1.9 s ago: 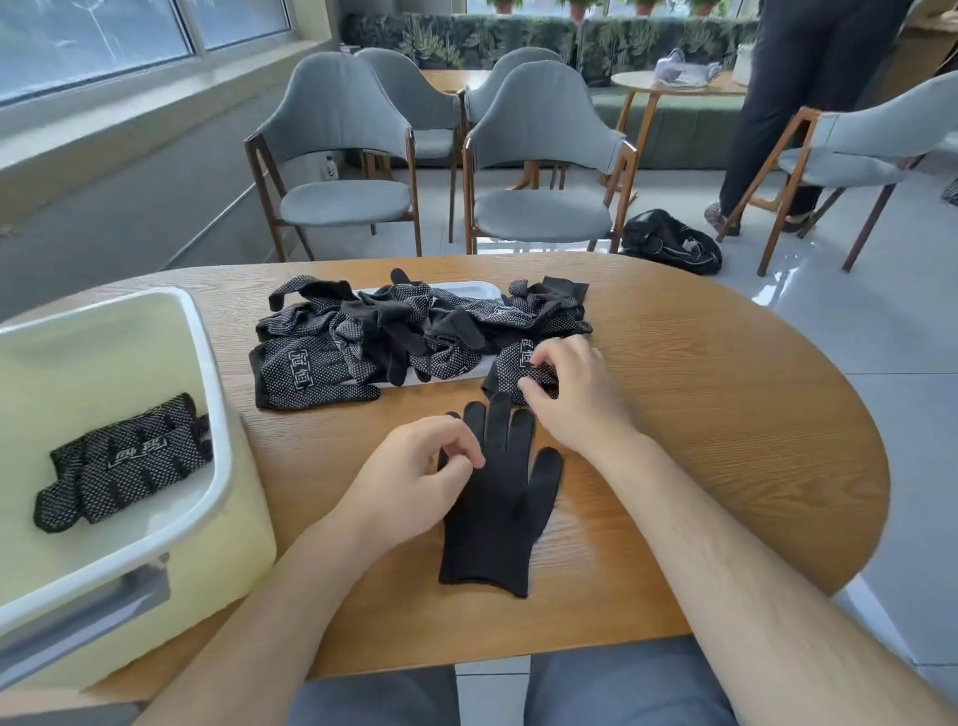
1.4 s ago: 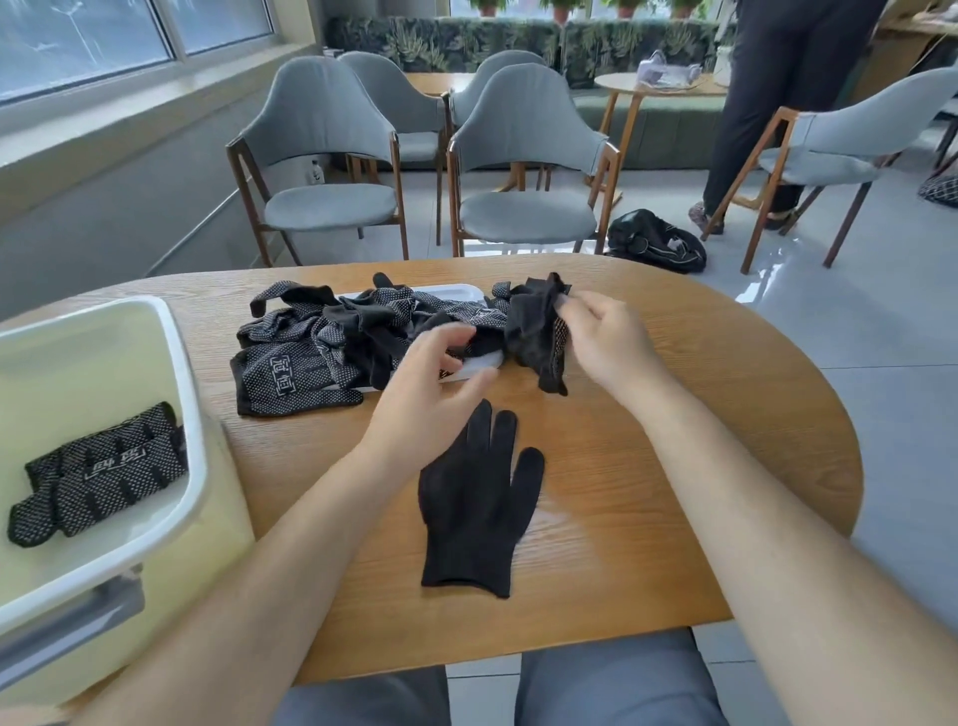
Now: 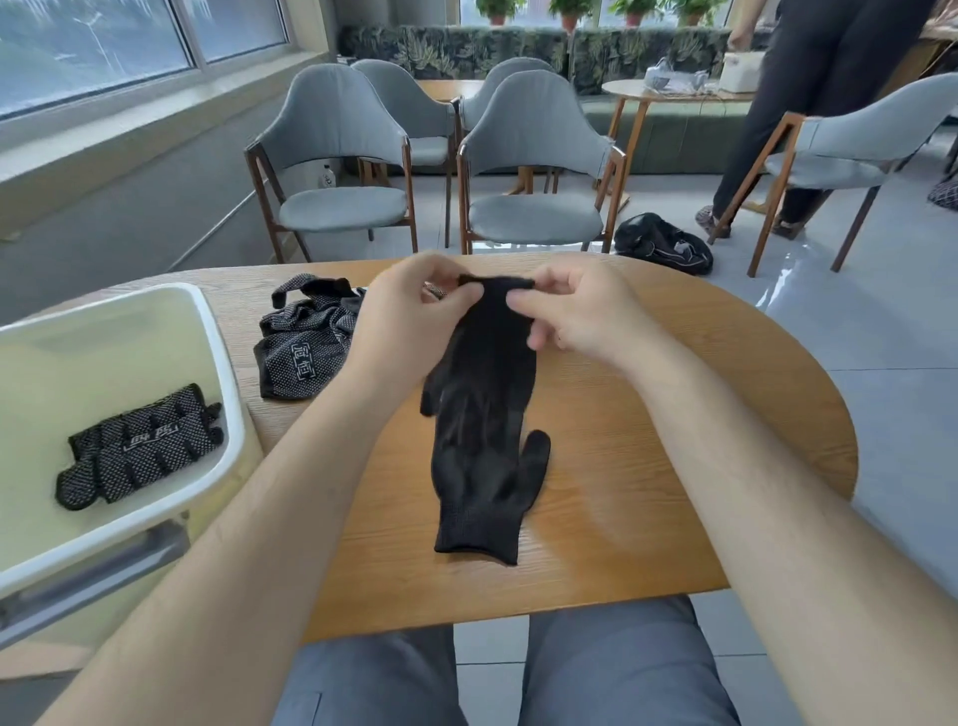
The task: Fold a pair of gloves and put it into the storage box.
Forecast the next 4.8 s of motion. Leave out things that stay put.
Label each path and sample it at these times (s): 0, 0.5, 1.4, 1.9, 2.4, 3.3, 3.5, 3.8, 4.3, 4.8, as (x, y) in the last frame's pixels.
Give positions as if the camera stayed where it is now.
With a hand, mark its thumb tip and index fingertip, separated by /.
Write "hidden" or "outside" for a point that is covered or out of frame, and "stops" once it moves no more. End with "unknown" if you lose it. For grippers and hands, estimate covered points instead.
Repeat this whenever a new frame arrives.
black dotted work glove: (484, 501) (484, 501) (487, 412) (486, 387) (494, 401) (496, 428) (501, 444) (508, 448) stops
black dotted work glove: (485, 367) (482, 441) (490, 397) (486, 376) (494, 391) (494, 413) (500, 434) (508, 441) stops
left hand: (478, 282)/(469, 283) (457, 496)/(460, 484) (471, 369)/(435, 354) (468, 328)/(473, 327) (468, 338)/(458, 304) (468, 481)/(474, 466) (471, 519)/(474, 502) (506, 470)/(501, 472) (517, 475)/(509, 450) (517, 478)/(511, 451)
right hand: (511, 295)/(517, 306) (513, 509)/(504, 487) (507, 378)/(539, 353) (523, 317)/(525, 333) (522, 325)/(536, 327) (525, 482)/(518, 471) (527, 513)/(525, 505) (556, 430)/(550, 428) (545, 407)/(548, 411) (513, 376)/(517, 382)

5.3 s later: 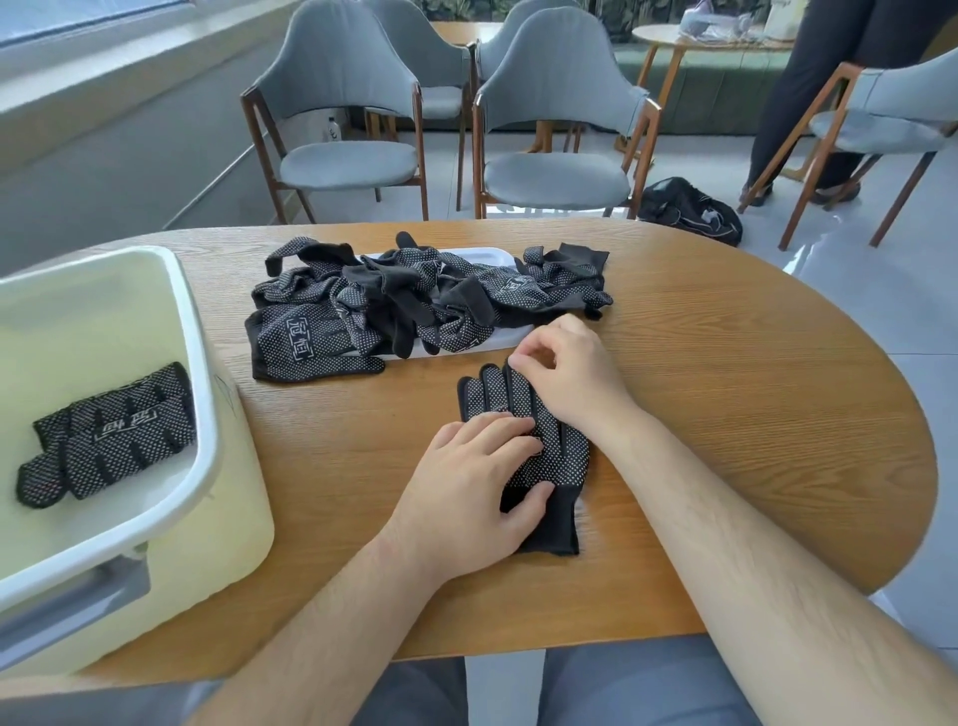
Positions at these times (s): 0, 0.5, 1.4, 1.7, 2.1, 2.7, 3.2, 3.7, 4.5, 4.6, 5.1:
black dotted work glove: (542, 452) (542, 452) (542, 452) (542, 452) (542, 452) (533, 502) (530, 478) (529, 473) (536, 480) stops
black dotted work glove: (539, 442) (541, 449) (534, 442) (525, 445) (522, 448) (528, 446) (525, 438) (523, 438) (534, 460) stops
left hand: (543, 485)/(536, 451) (539, 489)/(536, 444) (536, 479)/(527, 431) (534, 481)/(518, 427) (532, 549)/(526, 502) (541, 543)/(532, 491) (511, 486)/(513, 431) (517, 517)/(506, 465) (518, 470)/(511, 447) (522, 478)/(518, 451) (522, 498)/(525, 462)
right hand: (510, 357)/(517, 363) (486, 361)/(491, 370) (542, 346)/(527, 344) (561, 451)/(550, 432) (555, 463)/(548, 432) (550, 520)/(549, 507) (549, 471)/(547, 430) (562, 500)/(548, 462) (556, 516)/(555, 467) (557, 506)/(553, 462) (558, 498)/(557, 461)

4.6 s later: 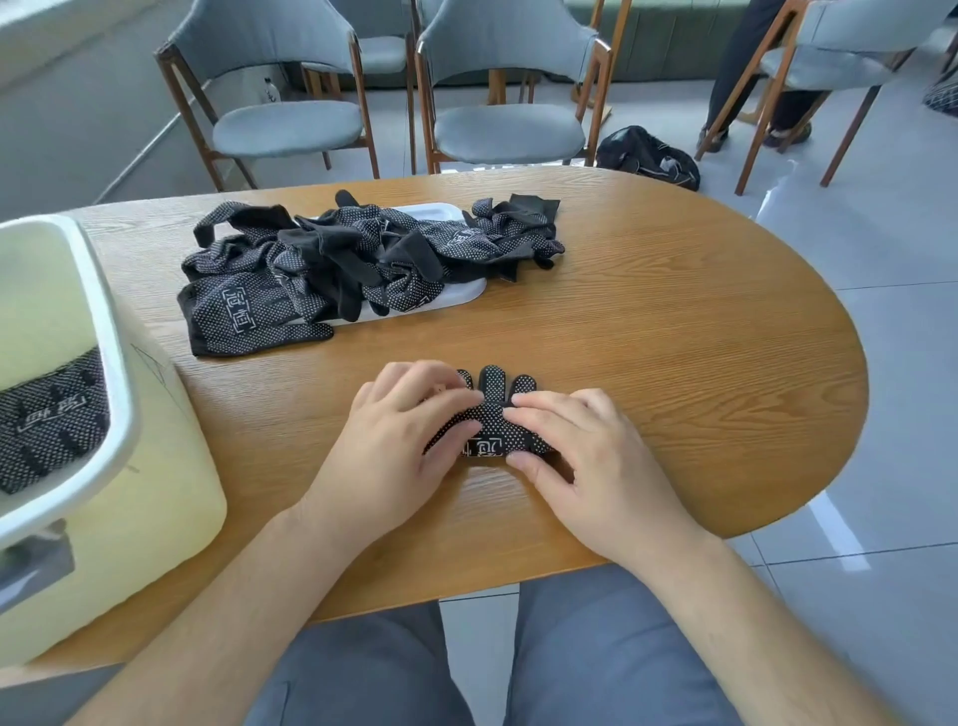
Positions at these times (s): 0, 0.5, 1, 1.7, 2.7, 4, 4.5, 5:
black dotted work glove: (491, 425) (491, 426) (495, 399) (481, 375) (157, 301) (121, 459) (89, 465) (50, 471)
black dotted work glove: (493, 410) (493, 410) (494, 398) (480, 373) (182, 299) (131, 456) (96, 463) (50, 471)
left hand: (477, 428)/(472, 403) (476, 448)/(479, 413) (462, 379)/(470, 374) (449, 368)/(434, 381) (43, 324)/(76, 266) (20, 494)/outside unknown
right hand: (512, 452)/(507, 411) (512, 444)/(511, 409) (513, 362)/(542, 347) (512, 350)/(515, 350) (152, 286)/(94, 261) (67, 460)/(85, 428) unknown

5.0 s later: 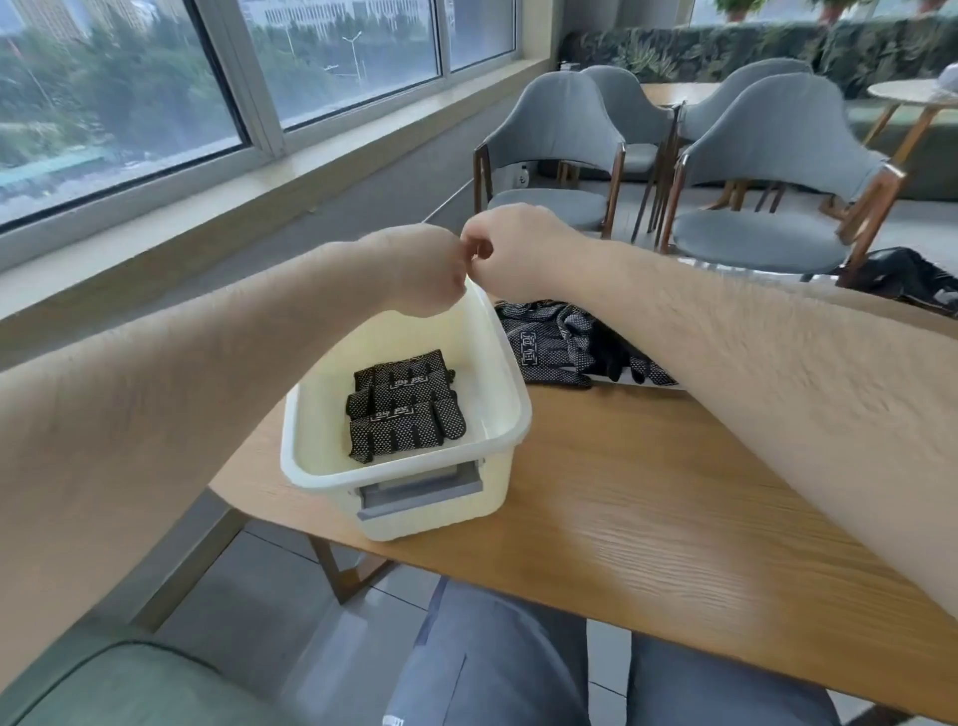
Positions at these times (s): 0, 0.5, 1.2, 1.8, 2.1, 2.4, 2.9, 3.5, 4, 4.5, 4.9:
black dotted work glove: hidden hidden (749, 347) (752, 375) (755, 397) (771, 401) (748, 393) (737, 479) (721, 507) stops
left hand: (455, 272)/(441, 278) (736, 344)/(732, 348) (753, 369)/(756, 340) (740, 376)/(765, 356) (730, 401)/(769, 381) (806, 433)/(779, 404) (796, 316)/(800, 315) (711, 530)/(711, 528) (746, 353)/(741, 341) (763, 383)/(772, 331) (770, 332)/(756, 331)
right hand: (470, 252)/(467, 264) (765, 321)/(760, 342) (791, 388)/(805, 346) (807, 423)/(803, 412) (788, 446)/(789, 434) (807, 414)/(814, 404) (834, 325)/(821, 327) (764, 553)/(754, 543) (783, 379)/(774, 364) (789, 331)/(781, 357) (832, 375)/(827, 334)

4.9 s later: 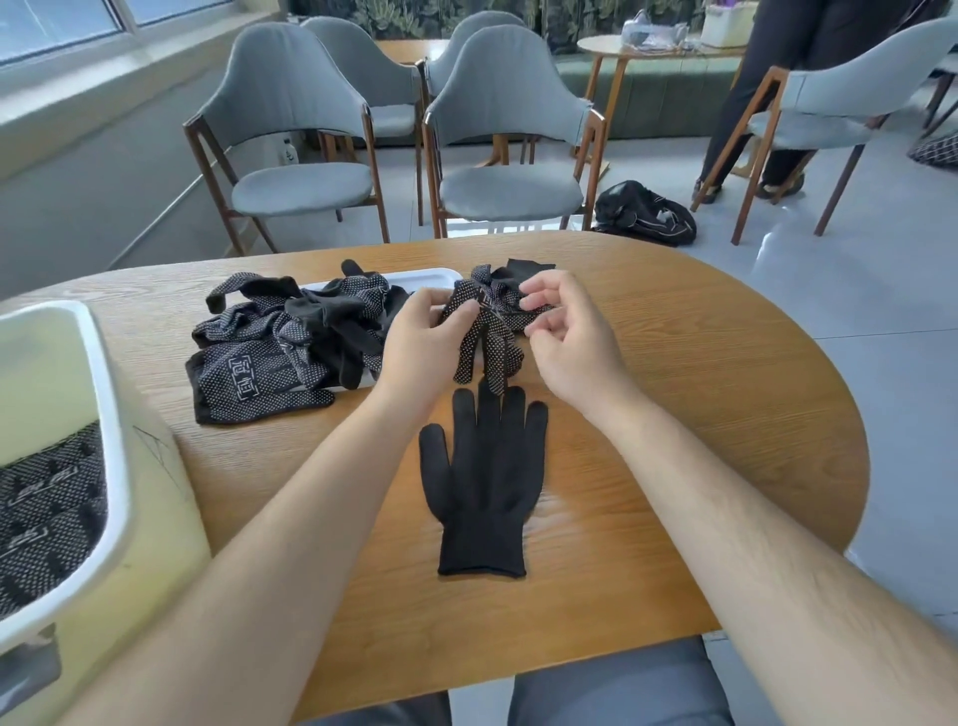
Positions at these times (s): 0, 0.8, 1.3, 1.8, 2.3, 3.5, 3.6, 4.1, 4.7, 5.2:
black dotted work glove: (486, 479) (486, 479) (486, 479) (486, 479) (486, 479) (487, 487) (486, 487) (486, 427) (482, 391) (487, 422)
black dotted work glove: (488, 326) (482, 386) (512, 364) (492, 402) (486, 404) (477, 496) (476, 496) (480, 442) (476, 395) (484, 422)
left hand: (474, 299)/(465, 301) (426, 353)/(429, 349) (537, 371)/(510, 334) (465, 302)/(471, 316) (460, 306)/(458, 325) (466, 570)/(459, 546) (470, 591)/(461, 553) (459, 423)/(446, 399) (460, 323)/(444, 351) (463, 326)/(444, 334)
right hand: (538, 329)/(521, 291) (550, 330)/(511, 307) (538, 315)/(514, 303) (524, 301)/(519, 325) (517, 308)/(522, 308) (516, 571)/(504, 540) (518, 587)/(505, 545) (508, 432)/(511, 428) (502, 327)/(502, 335) (510, 329)/(512, 339)

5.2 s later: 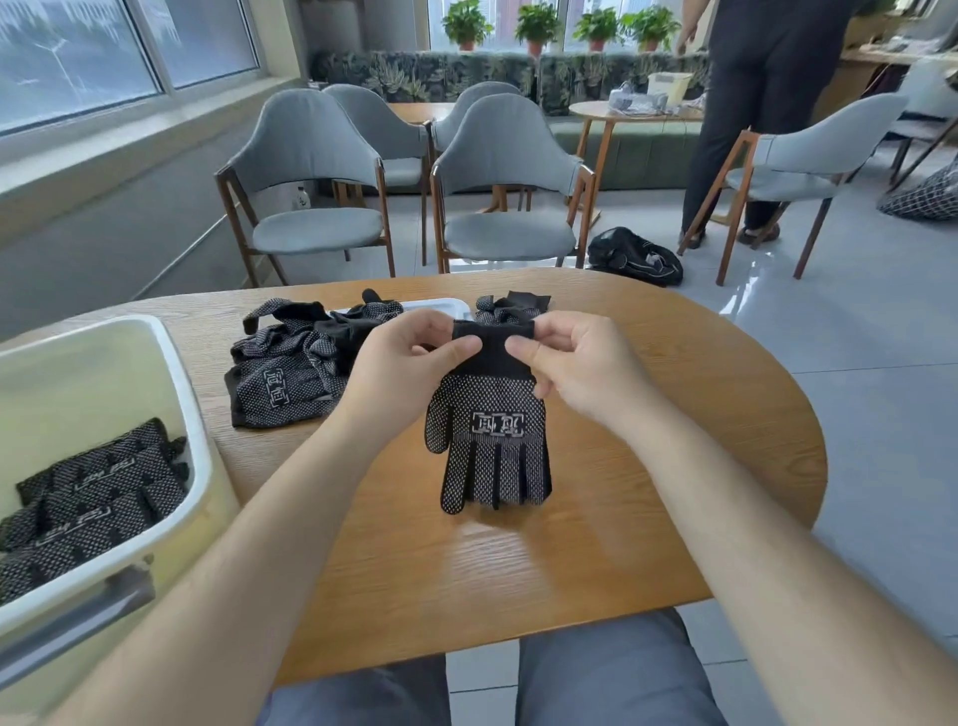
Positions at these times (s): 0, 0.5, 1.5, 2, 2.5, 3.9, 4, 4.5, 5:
black dotted work glove: (493, 419) (491, 435) (477, 490) (476, 486) (512, 472) stops
black dotted work glove: (493, 407) (490, 420) (479, 476) (478, 473) (511, 460) stops
left hand: (474, 335)/(459, 341) (480, 473)/(473, 459) (428, 452)/(422, 447) (443, 452)/(426, 441) (528, 473)/(522, 455) (520, 490)/(520, 465) stops
right hand: (512, 339)/(514, 348) (526, 479)/(515, 462) (445, 438)/(447, 438) (457, 435)/(453, 428) (533, 408)/(537, 410) (507, 404)/(514, 398) (508, 409)/(512, 401) (522, 409)/(508, 408) (510, 399)/(507, 396)

